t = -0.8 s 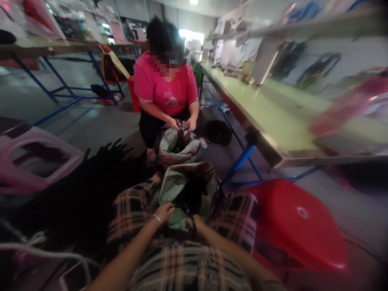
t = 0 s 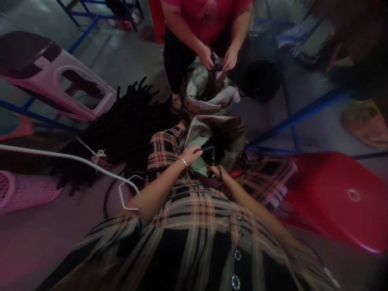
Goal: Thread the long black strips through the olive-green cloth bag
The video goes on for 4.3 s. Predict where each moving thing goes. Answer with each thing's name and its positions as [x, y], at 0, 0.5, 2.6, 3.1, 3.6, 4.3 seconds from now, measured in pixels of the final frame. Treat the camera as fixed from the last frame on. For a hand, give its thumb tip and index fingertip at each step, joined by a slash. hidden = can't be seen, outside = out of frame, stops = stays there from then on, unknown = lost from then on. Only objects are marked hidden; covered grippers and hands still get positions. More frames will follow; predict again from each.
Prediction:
black-handled scissors: [214, 162] [215, 165] [215, 168] [212, 168] [208, 168] [212, 168]
left hand: [202, 151]/[202, 150] [204, 157]/[204, 155] [201, 157]/[201, 156] [201, 155]/[201, 154] [203, 158]/[204, 157] [204, 159]/[205, 158]
right hand: [209, 169]/[208, 169] [211, 172]/[210, 173] [213, 173]/[213, 176] [209, 174]/[208, 178] [208, 173]/[207, 176] [210, 173]/[209, 179]

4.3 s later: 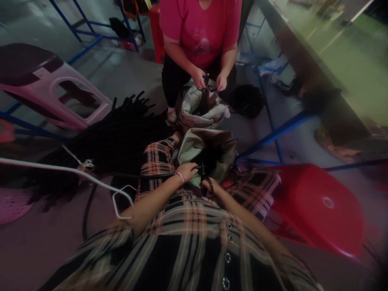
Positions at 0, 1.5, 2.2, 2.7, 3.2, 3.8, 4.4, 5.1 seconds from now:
long black strip: [158, 176] [160, 147] [157, 152] [157, 160] stops
black-handled scissors: [204, 179] [211, 172] [214, 173] [209, 176] [210, 175] stops
left hand: [197, 170]/[198, 168] [187, 162]/[185, 161] [187, 163]/[185, 162] [190, 164]/[189, 163] stops
right hand: [202, 184]/[201, 189] [207, 180]/[206, 180] [209, 179]/[208, 180] [203, 179]/[202, 183] unknown

